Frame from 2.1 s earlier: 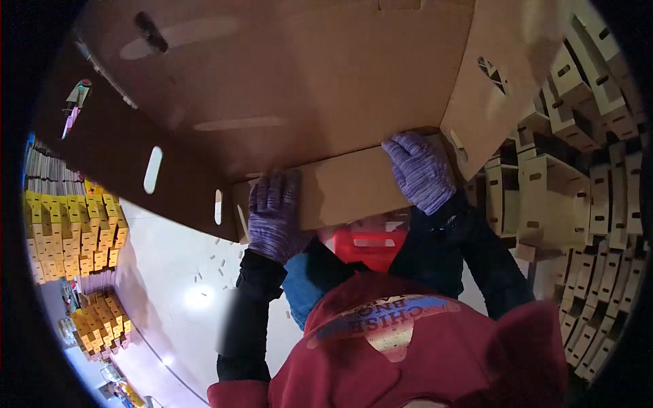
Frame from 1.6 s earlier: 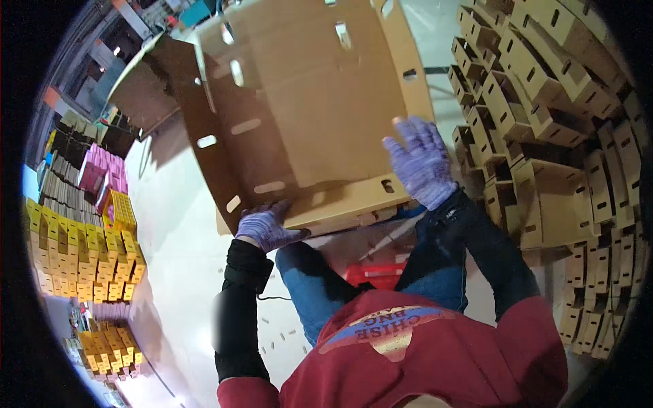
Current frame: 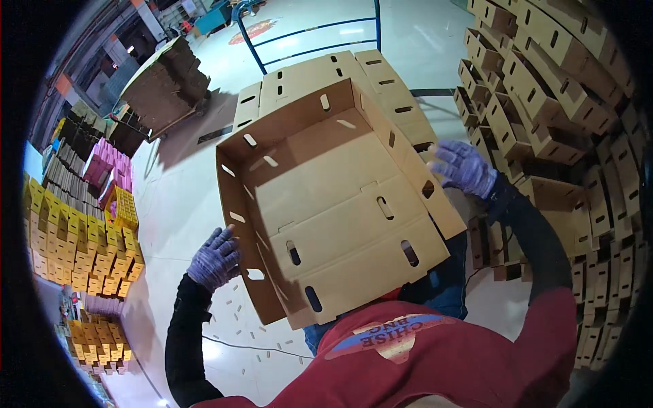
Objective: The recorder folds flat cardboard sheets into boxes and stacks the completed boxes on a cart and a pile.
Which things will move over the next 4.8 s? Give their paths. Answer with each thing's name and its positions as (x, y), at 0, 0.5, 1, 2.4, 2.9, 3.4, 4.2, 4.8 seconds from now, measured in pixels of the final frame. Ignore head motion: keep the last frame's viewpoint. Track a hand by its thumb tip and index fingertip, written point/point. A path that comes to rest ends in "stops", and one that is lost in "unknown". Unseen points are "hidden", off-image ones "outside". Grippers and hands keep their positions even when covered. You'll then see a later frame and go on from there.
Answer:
brown cardboard box: (324, 194) (313, 165) (326, 151) (303, 159) (306, 154) (320, 155) (337, 185) (391, 163)
left hand: (237, 271)/(239, 255) (287, 218)/(276, 190) (329, 188)/(338, 174) (245, 233)/(247, 226) (256, 215)/(231, 204) (303, 226)/(294, 185) (327, 279)/(309, 241) (285, 225)/(278, 215)
right hand: (446, 177)/(434, 162) (389, 176)/(394, 161) (446, 232)/(444, 204) (420, 159)/(429, 149) (406, 145)/(419, 141) (458, 145)/(464, 130) (393, 221)/(389, 206) (394, 213)/(401, 198)

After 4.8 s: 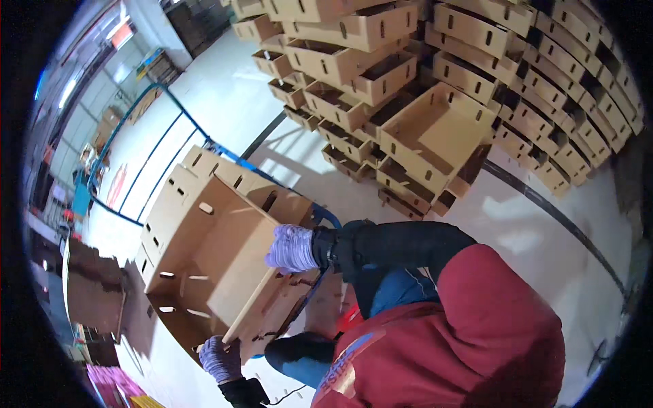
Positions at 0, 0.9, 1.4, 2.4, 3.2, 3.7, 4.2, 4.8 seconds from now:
brown cardboard box: (227, 265) (429, 111) (441, 106) (434, 106) (440, 109) (440, 109) (434, 114) (449, 110)
left hand: (234, 344)/(222, 342) (290, 327)/(285, 323) (307, 329)/(305, 325) (314, 341)/(316, 343) (311, 337)/(313, 339) (315, 343)/(316, 345) (317, 340)/(318, 341) (315, 336)/(315, 337)
right hand: (286, 275)/(280, 260) (473, 188)/(482, 180) (462, 151)/(473, 142) (390, 134)/(392, 132) (359, 198)/(354, 190) (454, 203)/(465, 190) (458, 194)/(462, 187) (435, 189)/(441, 175)

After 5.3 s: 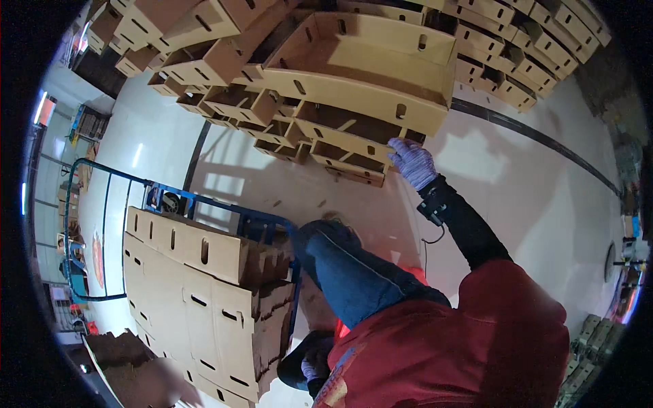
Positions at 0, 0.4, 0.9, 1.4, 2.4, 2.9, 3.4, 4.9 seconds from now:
brown cardboard box: (362, 67) (362, 67) (358, 64) (355, 63) (250, 175) stops
brown cardboard sheet folded into a box: (188, 301) (188, 301) (188, 301) (188, 301) (183, 316) (188, 346) (234, 394) (208, 350)
left hand: (317, 346)/(318, 345) (319, 349)/(320, 348) (321, 347)/(322, 345) (323, 348)/(322, 345) (231, 387)/(233, 392) (246, 405)/(248, 407) (348, 399)/(345, 391) outside/(248, 399)
right hand: (390, 155)/(390, 140) (432, 155)/(435, 149) (411, 109)/(420, 91) (409, 102)/(419, 87) (220, 225)/(224, 207) (184, 262)/(191, 258) (168, 397)/(172, 384) (255, 283)/(250, 277)

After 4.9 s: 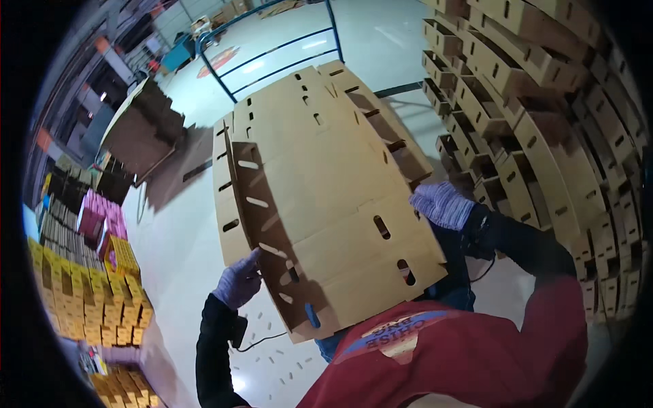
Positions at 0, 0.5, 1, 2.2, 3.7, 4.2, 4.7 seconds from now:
brown cardboard sheet folded into a box: (316, 189) (320, 189) (342, 168) (348, 166) (308, 156) (300, 149) (298, 144)
left hand: (265, 278)/(262, 253) (264, 248)/(256, 239) (336, 202)/(337, 169) (322, 197)/(329, 186) (235, 246)/(238, 237) (255, 214)/(228, 201) (298, 223)/(286, 185)
right hand: (423, 199)/(420, 193) (402, 192)/(405, 177) (377, 172)/(380, 169) (441, 224)/(444, 194) (395, 133)/(402, 138) (388, 131)/(401, 131) (389, 116)/(387, 103)

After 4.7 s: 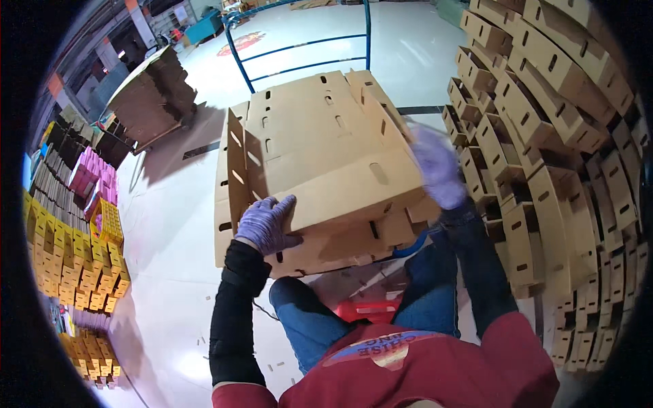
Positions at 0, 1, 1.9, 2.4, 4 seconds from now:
brown cardboard sheet folded into a box: (311, 158) (308, 165) (299, 178) (330, 215) (344, 202)
left hand: (298, 242)/(291, 199) (316, 289)/(306, 246) (374, 185)/(367, 178) (231, 280)/(229, 261) (349, 228)/(354, 222)
right hand: (415, 148)/(414, 134) (389, 230)/(386, 220) (417, 271)/(414, 264) (476, 207)/(478, 189) (454, 255)/(451, 243)

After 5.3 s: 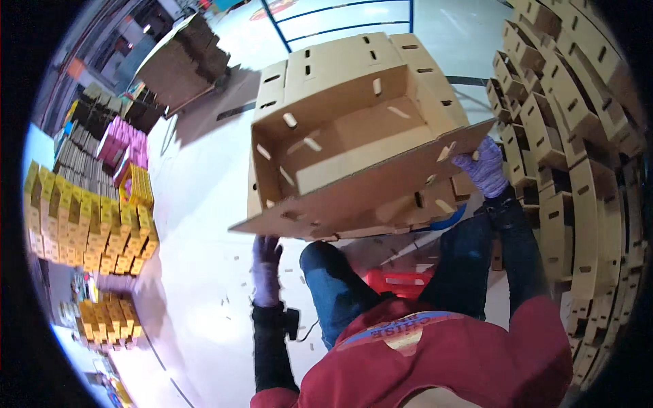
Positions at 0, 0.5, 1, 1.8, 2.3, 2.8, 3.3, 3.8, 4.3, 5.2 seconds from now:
brown cardboard sheet folded into a box: (347, 153) (349, 147) (355, 140) (355, 144) (362, 182) (363, 147) (421, 148) (620, 214) (612, 214) (607, 222)
left hand: (256, 247)/(258, 228) (260, 198)/(265, 202) (330, 205)/(311, 158) (336, 235)/(329, 198) (347, 258)/(338, 219) (307, 211)/(297, 198) (384, 280)/(379, 247) (418, 282)/(435, 272) (410, 286)/(419, 279) (390, 275)/(399, 267)
right hand: (452, 158)/(464, 132) (455, 145)/(459, 134) (447, 136)/(459, 119) (411, 181)/(411, 174) (429, 207)/(424, 195) (359, 218)/(357, 184) (437, 213)/(442, 209) (624, 266)/(623, 264) (622, 246)/(622, 246) (627, 267)/(632, 258)

